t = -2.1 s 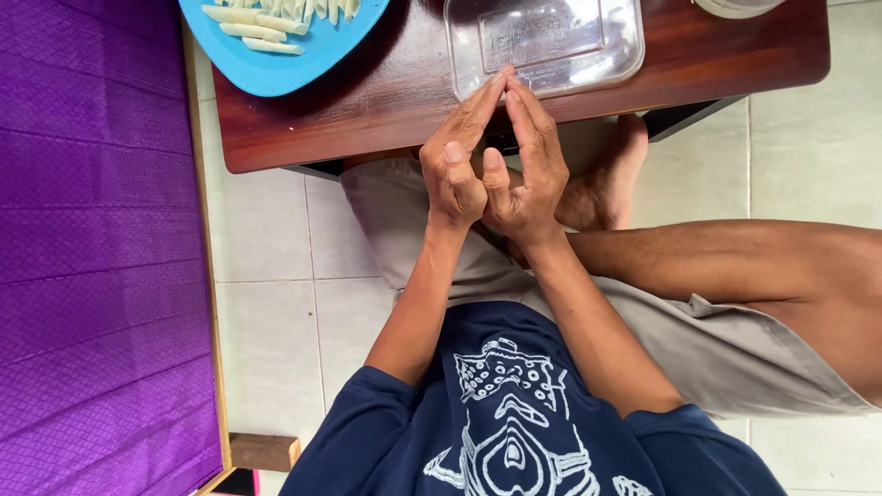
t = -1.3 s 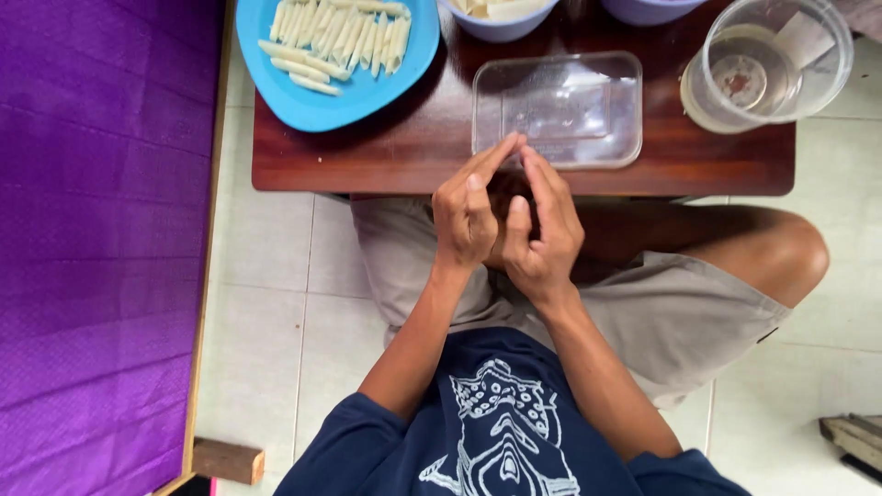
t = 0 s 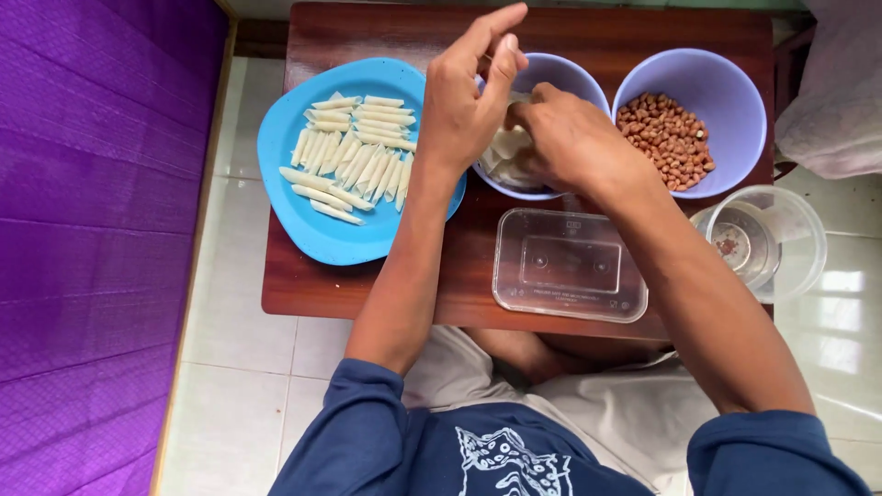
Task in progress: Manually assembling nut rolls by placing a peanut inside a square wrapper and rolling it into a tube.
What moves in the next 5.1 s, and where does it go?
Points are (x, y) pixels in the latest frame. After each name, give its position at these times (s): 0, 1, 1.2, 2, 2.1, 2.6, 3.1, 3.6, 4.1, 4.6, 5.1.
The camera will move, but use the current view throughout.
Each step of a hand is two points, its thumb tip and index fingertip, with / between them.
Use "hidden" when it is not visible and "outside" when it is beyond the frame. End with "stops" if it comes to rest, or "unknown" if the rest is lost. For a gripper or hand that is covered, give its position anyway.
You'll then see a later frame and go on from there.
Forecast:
square white pastry wrapper: hidden hidden (523, 111) (525, 94) (525, 99) (535, 93) (544, 91) (563, 79) (575, 89) (568, 83) (568, 89)
left hand: (516, 48)/(522, 7) (514, 70)/(518, 59) (513, 70)/(517, 59) (525, 79)/(526, 67) (527, 84)/(530, 74) (538, 106)/(531, 74) (529, 87)/(530, 80) (493, 47)/(531, 42) (561, 99)/(562, 42) (561, 98)/(560, 29) (574, 122)/(578, 45)
right hand: (517, 168)/(516, 123) (518, 166)/(517, 118) (542, 116)/(541, 107) (553, 131)/(555, 90) (565, 97)/(565, 66) (557, 87)/(567, 37) (564, 88)/(556, 82) (612, 62)/(577, 63) (603, 97)/(627, 52) (603, 110)/(634, 54) (588, 125)/(625, 57)

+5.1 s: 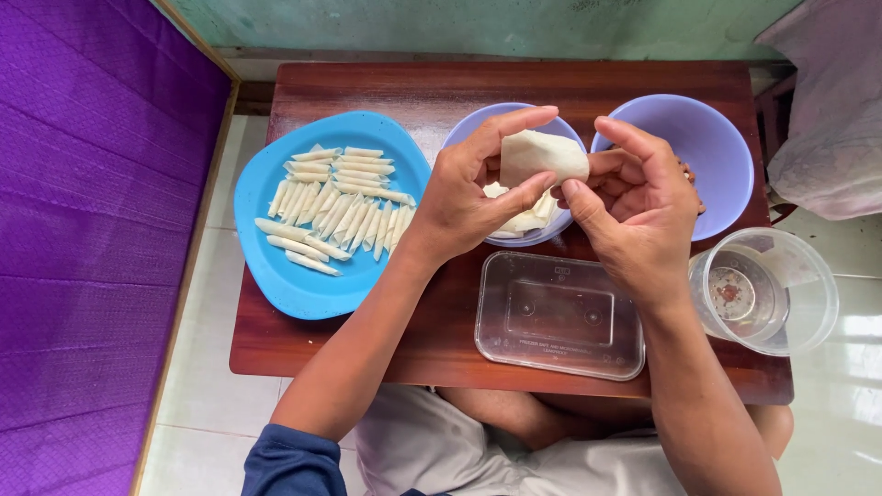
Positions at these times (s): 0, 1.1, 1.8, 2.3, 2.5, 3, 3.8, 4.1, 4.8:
square white pastry wrapper: (543, 158) (557, 171) (542, 182) (527, 184) (527, 185) (530, 187) (555, 191) (548, 189) (539, 182)
left hand: (552, 192)/(550, 117) (554, 196)/(551, 110) (539, 188)/(545, 110) (528, 186)/(527, 130) (526, 190)/(529, 126) (545, 193)/(541, 112) (543, 205)/(543, 108) (541, 201)/(541, 107) (535, 191)/(528, 102)
right hand: (568, 193)/(602, 127) (589, 180)/(633, 123) (569, 191)/(609, 137) (559, 197)/(600, 136) (559, 196)/(599, 137) (563, 194)/(608, 131) (579, 187)/(626, 129) (580, 187)/(626, 131) (575, 188)/(622, 137)

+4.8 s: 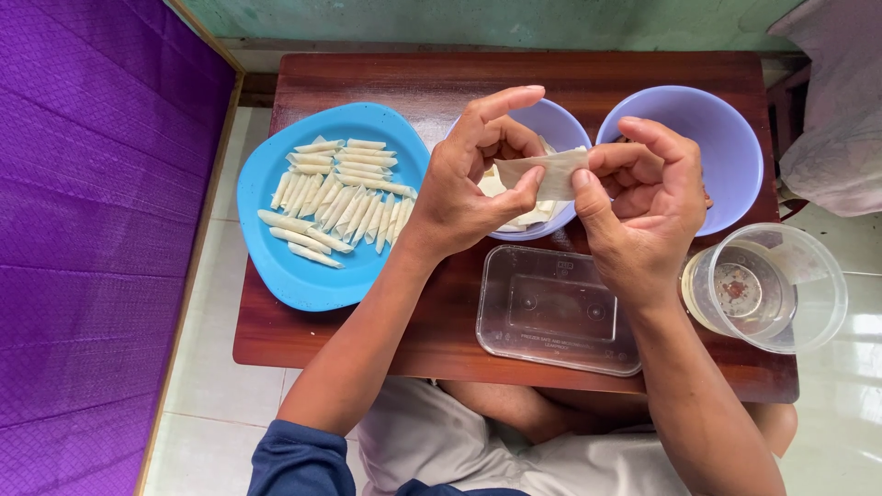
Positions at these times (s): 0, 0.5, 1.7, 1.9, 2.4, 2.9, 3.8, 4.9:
square white pastry wrapper: (544, 174) (540, 177) (530, 176) (527, 182) (527, 180) (523, 181) (529, 181) (557, 183)
left hand: (541, 183)/(535, 92) (537, 186)/(536, 93) (548, 191)/(545, 102) (543, 190)/(543, 102) (546, 194)/(540, 92) (541, 192)/(532, 81) (534, 184)/(515, 67) (531, 166)/(508, 72)
right hand: (581, 180)/(630, 128) (575, 184)/(620, 130) (566, 187)/(607, 137) (572, 184)/(611, 134) (569, 182)/(611, 130) (560, 188)/(598, 135) (573, 180)/(610, 128) (578, 179)/(618, 120)

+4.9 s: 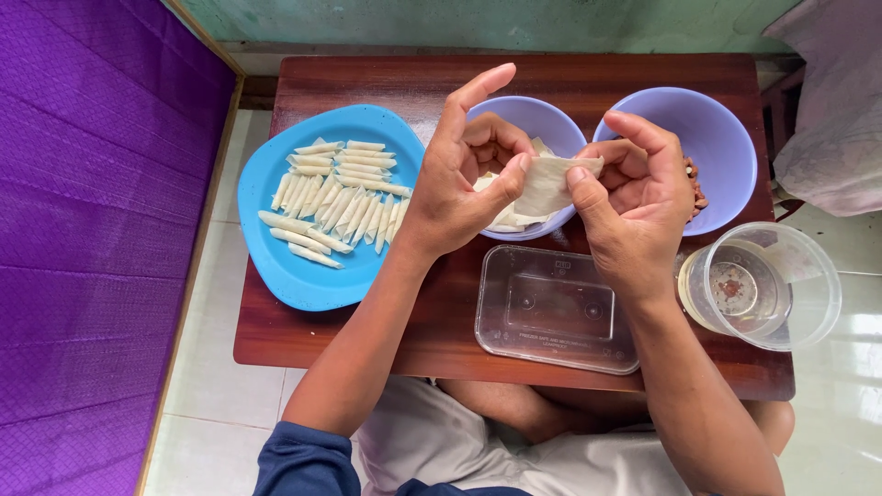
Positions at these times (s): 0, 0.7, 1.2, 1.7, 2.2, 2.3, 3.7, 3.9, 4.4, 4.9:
square white pastry wrapper: (554, 183) (553, 183) (549, 184) (526, 171) (522, 174) (527, 174) (561, 163) (577, 201) (570, 292) (569, 296)
left hand: (528, 166)/(505, 74) (533, 178)/(514, 78) (535, 192)/(520, 83) (508, 175)/(496, 85) (505, 174)/(502, 105) (506, 179)/(507, 101) (530, 172)/(528, 103) (536, 173)/(537, 131) (540, 318)/(553, 275) (550, 324)/(545, 300)
right hand: (575, 179)/(614, 121) (574, 179)/(611, 121) (565, 185)/(605, 126) (573, 182)/(599, 125) (548, 189)/(582, 130) (553, 186)/(589, 129) (588, 169)/(617, 120) (607, 202)/(615, 173) (582, 315)/(583, 302) (589, 313)/(580, 309)

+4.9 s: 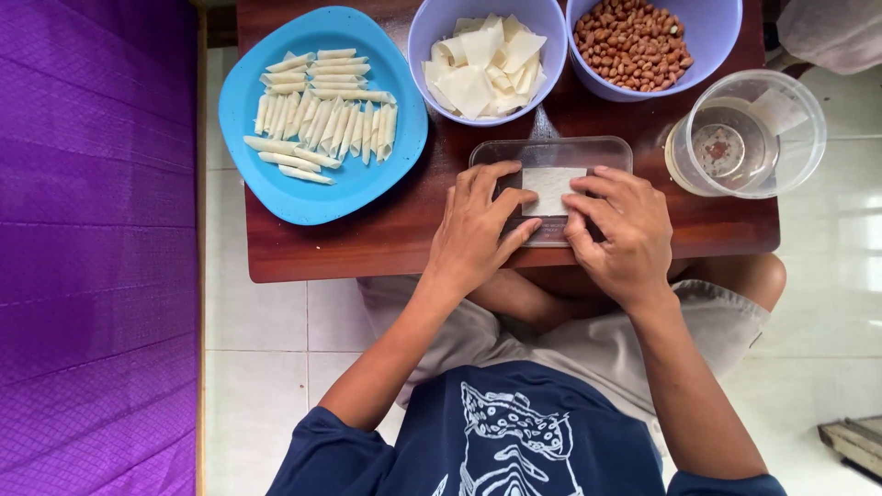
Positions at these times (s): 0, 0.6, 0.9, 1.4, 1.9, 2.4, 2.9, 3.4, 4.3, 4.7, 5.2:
peanut: hidden hidden hidden hidden hidden hidden (659, 49) (613, 149) (577, 195) (571, 200) (563, 204)
left hand: (537, 223)/(531, 200) (534, 217)/(530, 189) (523, 189)/(526, 162) (507, 137)/(511, 111) (575, 168)/(595, 133) (575, 160)/(592, 129) (571, 166)/(588, 135) (551, 193)/(571, 162) (544, 215)/(540, 205) (545, 225)/(544, 212) (550, 216)/(546, 213)
right hand: (574, 205)/(565, 202) (581, 199)/(560, 197) (660, 101)/(645, 63) (631, 47)/(620, 26) (687, 47)/(666, 33) (673, 80)/(653, 75) (677, 42)/(670, 34) (638, 156)/(611, 137) (580, 195)/(572, 189) (577, 196)/(572, 189) (561, 210)/(560, 206)

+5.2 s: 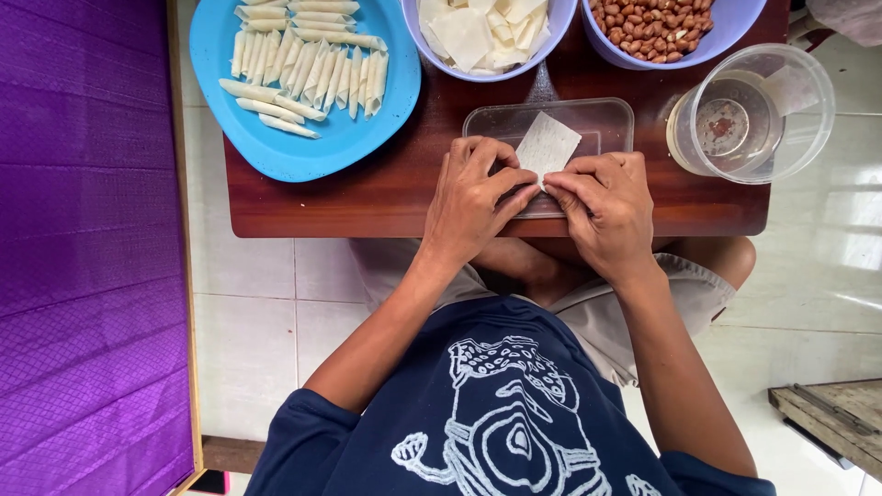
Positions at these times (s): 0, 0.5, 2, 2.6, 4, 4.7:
left hand: (535, 186)/(532, 182) (533, 184)/(528, 181) (529, 187)/(530, 173) (532, 180)/(528, 173) (529, 171)/(525, 166) (530, 177)/(526, 165)
right hand: (547, 181)/(546, 177) (549, 181)/(546, 178) (546, 182)/(547, 178) (539, 177)/(534, 170) (536, 163)/(539, 167) (535, 167)/(538, 167)

